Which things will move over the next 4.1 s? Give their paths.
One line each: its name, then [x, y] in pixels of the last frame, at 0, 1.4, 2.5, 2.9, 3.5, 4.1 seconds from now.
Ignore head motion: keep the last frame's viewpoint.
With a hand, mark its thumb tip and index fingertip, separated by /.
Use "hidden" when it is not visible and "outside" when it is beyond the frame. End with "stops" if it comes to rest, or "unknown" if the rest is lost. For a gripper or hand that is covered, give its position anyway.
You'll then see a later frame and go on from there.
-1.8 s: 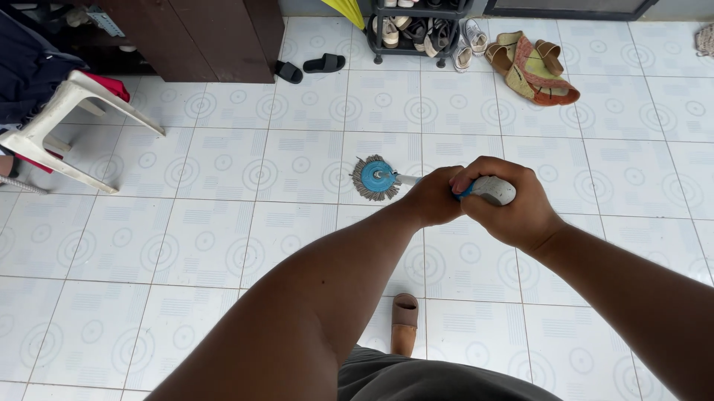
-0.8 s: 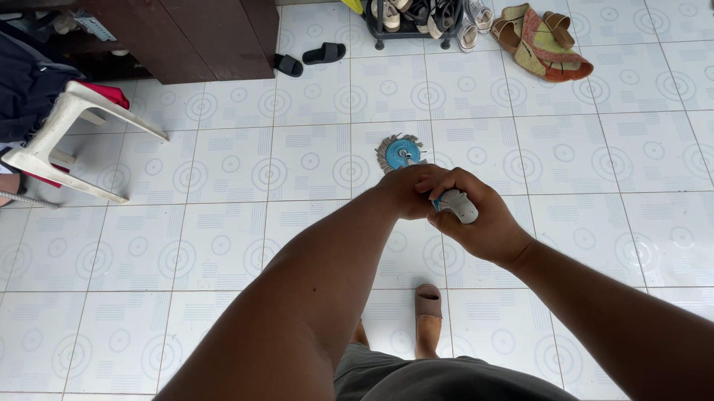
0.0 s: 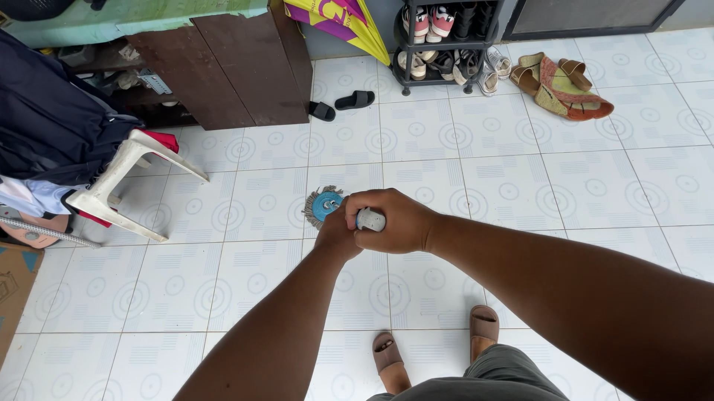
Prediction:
blue and white spin mop: [331, 206] [525, 156] [315, 155] [246, 193] [217, 219] [306, 155]
left hand: [377, 228]/[364, 204] [596, 197]/[590, 179] [370, 183]/[359, 166] [299, 219]/[286, 205] [309, 217]/[287, 210] [390, 162]/[391, 159]
right hand: [362, 239]/[354, 230] [614, 181]/[612, 171] [360, 180]/[352, 163] [289, 225]/[277, 203] [294, 218]/[278, 208] [386, 166]/[375, 152]

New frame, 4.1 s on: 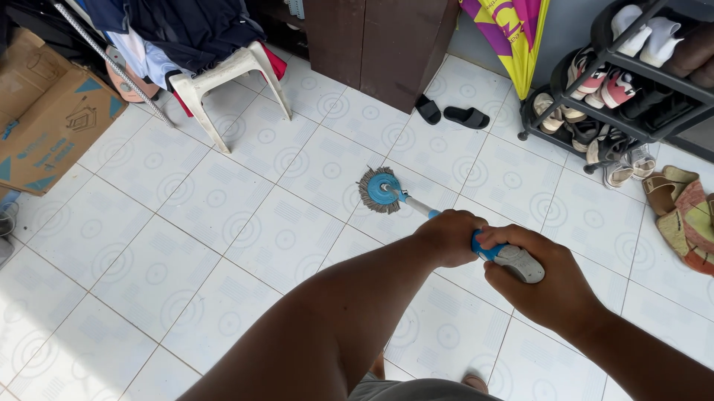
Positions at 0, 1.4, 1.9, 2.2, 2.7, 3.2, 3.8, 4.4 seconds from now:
blue and white spin mop: [398, 194] [289, 200] [380, 328] [529, 295] [378, 390] [284, 360] [266, 344] [287, 326]
left hand: [486, 251]/[486, 244] [355, 230]/[355, 213] [498, 279]/[466, 244] [511, 286]/[487, 270] [497, 339]/[489, 312] [372, 333]/[368, 310] [385, 364]/[369, 326] [396, 369]/[401, 344]
right hand: [488, 272]/[483, 248] [348, 245]/[344, 221] [501, 279]/[523, 247] [574, 337]/[614, 275] outside/[556, 360] outside/[368, 381] outside/[371, 376] outside/[413, 376]

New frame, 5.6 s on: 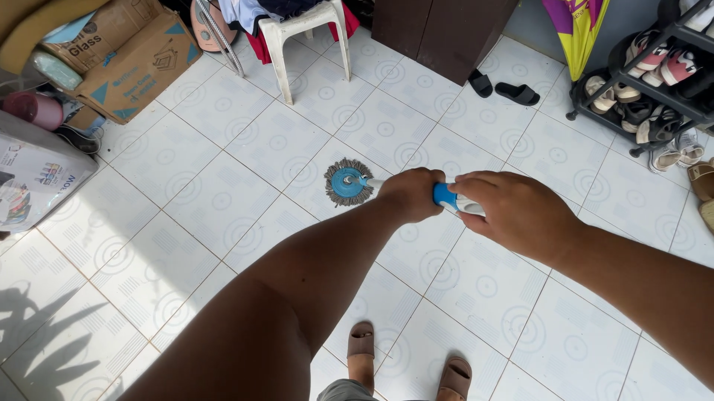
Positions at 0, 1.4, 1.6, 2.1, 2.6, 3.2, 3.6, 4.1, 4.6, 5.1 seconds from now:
blue and white spin mop: [364, 182] [278, 181] [307, 196] [333, 198] [305, 172] [361, 196] [333, 165] [349, 178] [386, 168] [411, 169]
left hand: [436, 210]/[437, 193] [349, 195]/[337, 179] [390, 215]/[379, 196] [416, 244]/[407, 211] [370, 191]/[357, 168] [457, 224]/[451, 203] [405, 191]/[397, 163] [445, 211]/[432, 182] [456, 202]/[443, 189] [492, 197]/[473, 170]
right hand: [463, 221]/[455, 185] [348, 205]/[337, 184] [407, 218]/[396, 191] [442, 256]/[435, 231] [372, 191]/[361, 168] [477, 239]/[463, 202] [410, 194]/[408, 169] [455, 223]/[445, 193] [473, 211]/[464, 183] [510, 202]/[494, 169]

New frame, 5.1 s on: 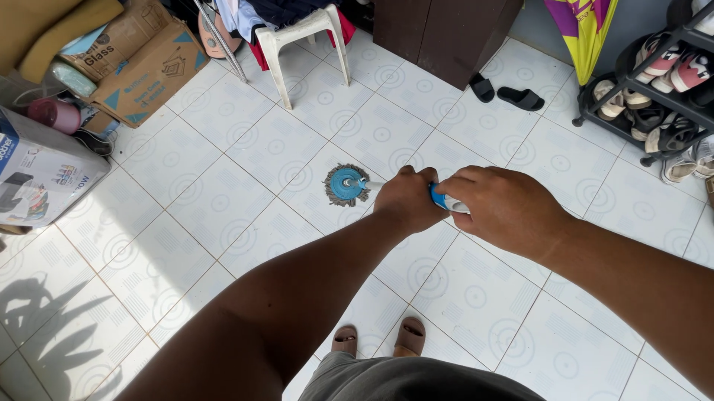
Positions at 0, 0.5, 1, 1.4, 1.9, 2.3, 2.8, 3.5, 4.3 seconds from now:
blue and white spin mop: [361, 185] [366, 178] [345, 180] [346, 185] [265, 151] [170, 162] [105, 194] [87, 225] [161, 253]
left hand: [447, 213]/[432, 185] [432, 208]/[425, 181] [427, 192]/[413, 166] [410, 200]/[413, 174] [304, 182]/[314, 159] [230, 194]/[231, 174] [179, 216]/[181, 198] [195, 236]/[188, 229] [274, 268]/[261, 250]
right hand: [456, 221]/[439, 186] [442, 211]/[433, 185] [435, 188]/[421, 165] [408, 186]/[404, 177] [268, 177]/[276, 164] [179, 203]/[189, 183] [139, 221]/[145, 203] [160, 253]/[159, 233] [239, 284]/[237, 262]

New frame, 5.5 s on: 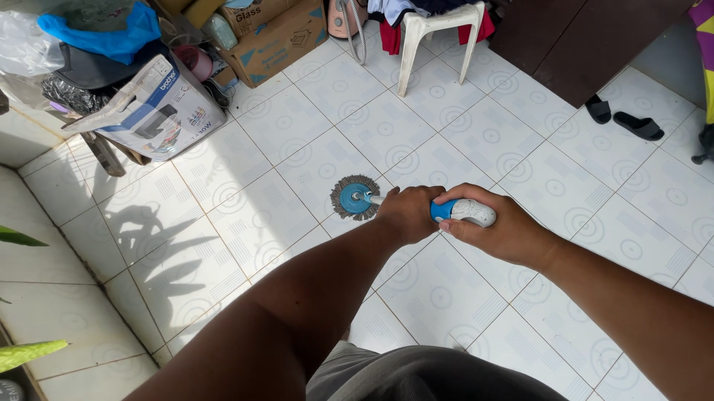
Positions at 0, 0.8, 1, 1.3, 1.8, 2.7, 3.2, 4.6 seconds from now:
blue and white spin mop: [368, 198] [286, 168] [289, 174] [318, 196] [400, 255] [462, 299] [402, 257] [483, 368]
left hand: [441, 227]/[441, 206] [339, 204]/[336, 189] [351, 216]/[338, 188] [379, 230]/[371, 207] [480, 296]/[459, 276] [543, 337]/[561, 308] [449, 290]/[455, 274] outside
right hand: [444, 228]/[437, 209] [325, 207]/[317, 190] [330, 218]/[323, 199] [373, 241]/[365, 221] [489, 327]/[477, 302] [589, 364]/[579, 344] [448, 320]/[445, 305] outside

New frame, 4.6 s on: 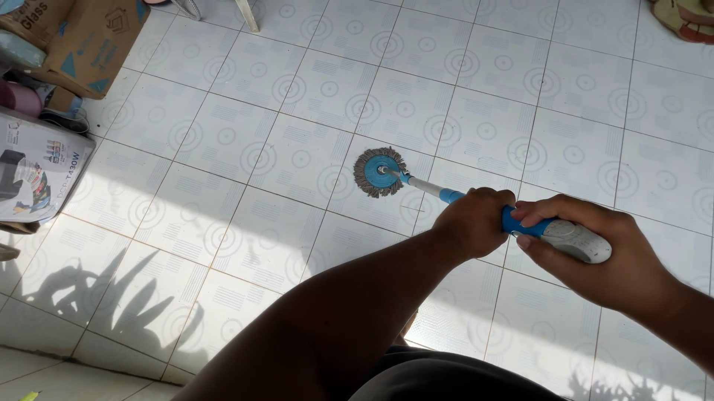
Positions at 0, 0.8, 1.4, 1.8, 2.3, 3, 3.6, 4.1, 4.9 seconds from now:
blue and white spin mop: [403, 177] [388, 151] [339, 189] [389, 165] [501, 197] [548, 182] [584, 221] [588, 171] [601, 128]
left hand: [504, 227]/[502, 212] [422, 212]/[417, 201] [381, 248]/[381, 229] [418, 217]/[411, 197] [582, 189]/[576, 162] [594, 194]/[601, 173] [675, 262]/[690, 247] [620, 226]/[618, 213] [704, 227]/[679, 183]
right hand: [527, 249]/[518, 222] [416, 236]/[416, 213] [352, 280]/[343, 265] [409, 240]/[408, 225] [627, 177]/[626, 175] [644, 201]/[648, 193] outside [658, 248]/[668, 223] [694, 192]/[694, 172]

